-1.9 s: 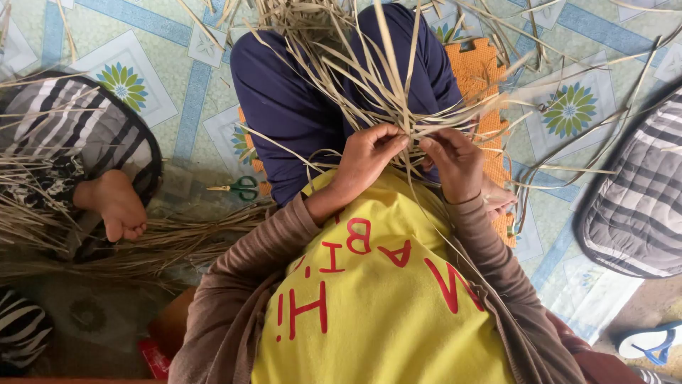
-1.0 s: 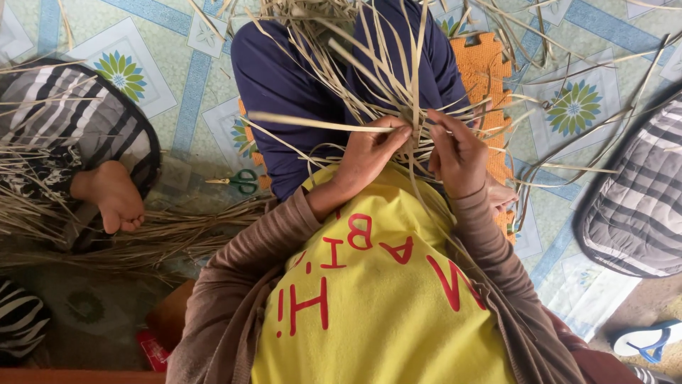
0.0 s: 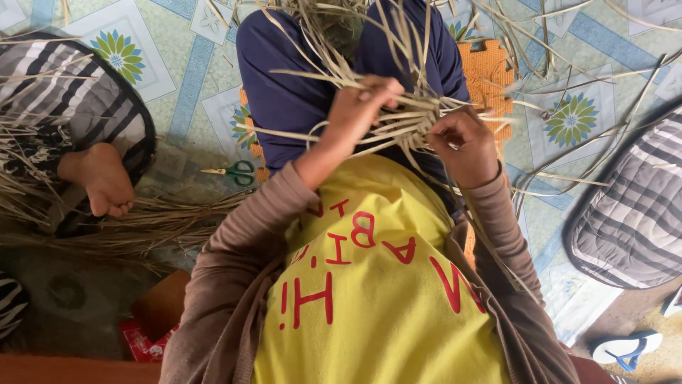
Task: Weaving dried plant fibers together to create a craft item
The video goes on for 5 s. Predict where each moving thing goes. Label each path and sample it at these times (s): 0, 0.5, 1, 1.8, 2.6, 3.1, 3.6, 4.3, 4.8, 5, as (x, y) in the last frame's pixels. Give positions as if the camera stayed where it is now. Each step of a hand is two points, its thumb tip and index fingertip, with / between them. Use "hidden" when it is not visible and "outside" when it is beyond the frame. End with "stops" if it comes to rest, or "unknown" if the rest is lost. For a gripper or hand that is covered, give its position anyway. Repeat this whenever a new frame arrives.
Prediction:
partly woven dried fiber craft piece: (418, 119) (414, 113) (409, 116) (405, 122) (416, 125) (417, 132) (409, 125) (408, 122) (400, 123) (397, 125)
left hand: (395, 90)/(399, 90) (420, 136)/(399, 125) (402, 117)/(394, 116) (406, 103)/(394, 105) (414, 131)/(406, 138) (404, 146)/(401, 145) (395, 124)/(401, 127) (398, 129)/(402, 121) (388, 124)/(381, 128) (395, 112)/(387, 113)
right hand: (433, 131)/(437, 129) (417, 128)/(426, 120) (417, 128)/(424, 119) (401, 148)/(402, 144) (455, 143)/(454, 147) (619, 116)/(619, 115) (392, 153)/(437, 68) (397, 135)/(425, 97) (395, 139)/(423, 103) (403, 137)/(421, 104)

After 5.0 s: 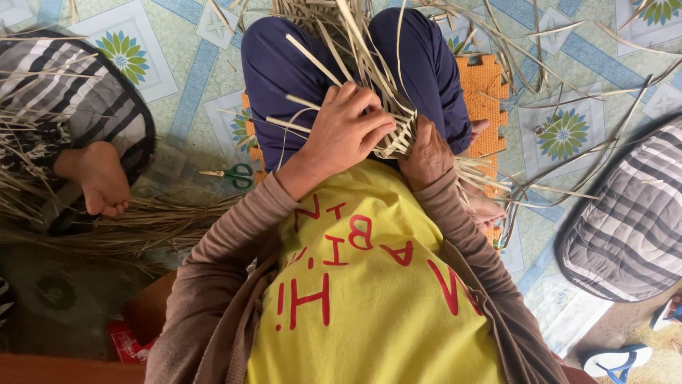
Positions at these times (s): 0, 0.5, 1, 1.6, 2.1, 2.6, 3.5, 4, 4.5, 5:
partly woven dried fiber craft piece: (395, 134) (394, 141) (397, 138) (396, 140) (397, 140) (397, 139) (396, 138) (401, 131) (406, 125) (408, 121)
left hand: (396, 122)/(388, 122) (394, 120)/(378, 122) (380, 109)/(367, 114) (389, 130)/(380, 132) (378, 119)/(381, 126) (384, 128)/(383, 138) (382, 123)/(372, 121) (380, 130)/(373, 137) (380, 141)/(380, 140) (390, 123)/(393, 126)
right hand: (399, 147)/(418, 117) (406, 143)/(419, 119) (408, 144)/(423, 119) (401, 138)/(421, 121) (410, 145)/(422, 121) (404, 145)/(420, 118) (412, 143)/(420, 119) (400, 137)/(424, 114) (396, 131)/(427, 104) (400, 136)/(431, 100)

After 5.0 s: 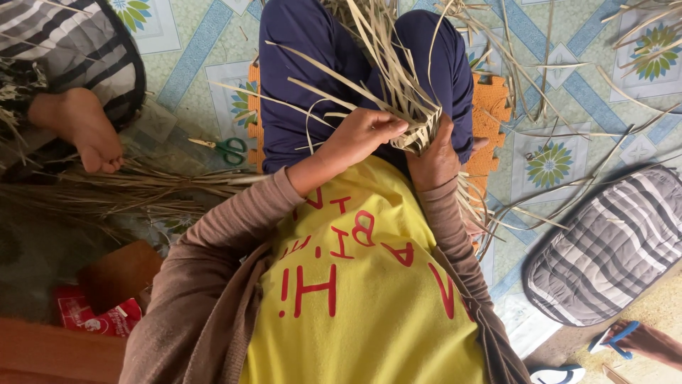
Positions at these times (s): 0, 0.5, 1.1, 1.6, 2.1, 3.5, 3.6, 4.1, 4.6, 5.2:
partly woven dried fiber craft piece: (418, 128) (420, 131) (418, 130) (419, 134) (414, 135) (419, 134) (419, 134) (416, 138) stops
left hand: (404, 127)/(404, 130) (410, 130)/(410, 125) (410, 133)/(411, 127) (416, 146)/(413, 132) (407, 138)/(410, 131) (408, 133)/(410, 132) (410, 134)/(412, 133) (412, 141)/(413, 139) (409, 144)/(414, 138) (414, 144)/(411, 145)
right hand: (404, 141)/(441, 112) (407, 164)/(439, 100) (423, 117)/(430, 119) (424, 113)/(431, 118) (417, 122)/(423, 122) (432, 140)/(425, 142) (426, 144)/(419, 140) (417, 123)/(423, 129) (421, 134)/(431, 133) (416, 154)/(426, 153)

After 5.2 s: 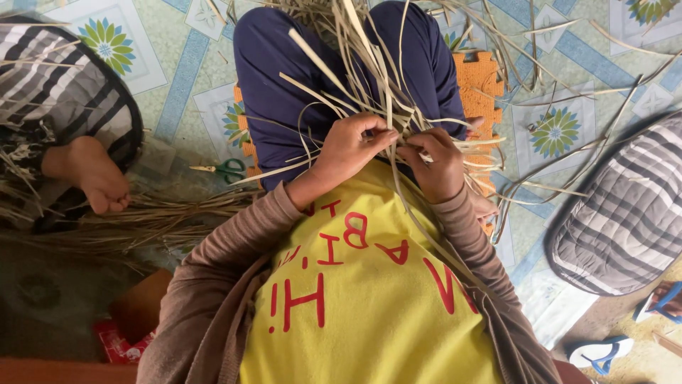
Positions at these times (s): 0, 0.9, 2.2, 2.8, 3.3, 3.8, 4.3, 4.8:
left hand: (394, 136)/(392, 137) (400, 142)/(392, 143) (390, 139)/(393, 138) (396, 149)/(390, 156) (398, 149)/(394, 154) (399, 125)/(394, 139) (385, 127)/(393, 122) (400, 133)/(403, 127)
right hand: (401, 145)/(410, 142) (422, 132)/(408, 123) (405, 151)/(407, 148) (409, 183)/(401, 176) (412, 113)/(428, 115) (414, 155)/(416, 161) (411, 143)/(416, 151) (418, 139)/(424, 138)

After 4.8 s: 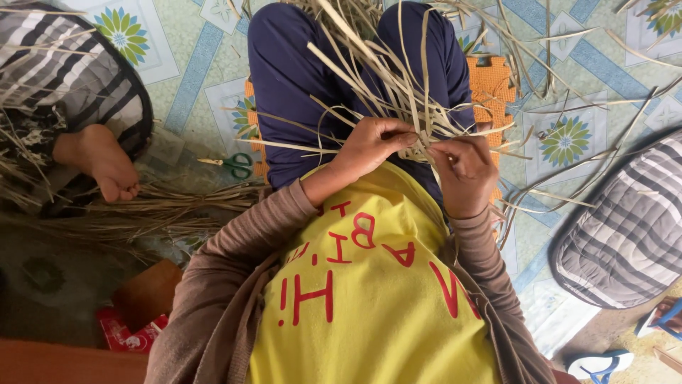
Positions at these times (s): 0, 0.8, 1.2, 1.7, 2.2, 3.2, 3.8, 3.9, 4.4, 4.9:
partly woven dried fiber craft piece: (421, 139) (423, 144) (420, 145) (416, 144) (402, 141) (417, 150) (413, 156) (415, 157) (419, 154) (418, 150)
left hand: (413, 139)/(416, 132) (417, 150)/(415, 149) (414, 145)/(415, 150) (381, 166)/(403, 132) (383, 151)/(378, 138) (410, 154)/(411, 152) (403, 159)/(412, 156) (403, 157)/(413, 157) (405, 160)/(414, 155) (404, 149)/(409, 149)
right hand: (431, 145)/(437, 145) (434, 144)/(433, 152) (412, 156)/(425, 146) (408, 160)/(421, 144) (398, 163)/(412, 133) (430, 140)/(426, 139) (415, 174)/(408, 169) (417, 177)/(406, 169) (422, 184)/(414, 182) (425, 176)/(415, 173)

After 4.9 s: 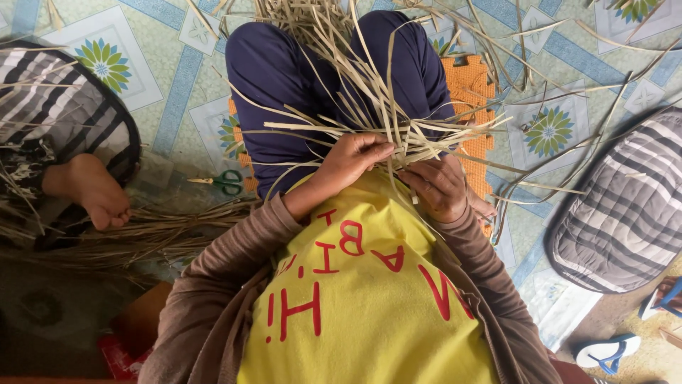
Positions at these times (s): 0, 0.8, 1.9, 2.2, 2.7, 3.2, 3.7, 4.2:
left hand: (389, 151)/(395, 151) (390, 157)/(396, 150) (397, 156)/(401, 148) (391, 146)/(392, 141) (398, 150)/(396, 145) (400, 152)/(397, 150) (372, 185)/(369, 155) (395, 155)/(386, 152)
right hand: (410, 176)/(400, 175) (409, 165)/(408, 158) (409, 123)/(414, 120) (411, 153)/(417, 150) (396, 156)/(405, 134) (419, 161)/(424, 137) (403, 155)/(399, 142) (405, 158)/(394, 150)

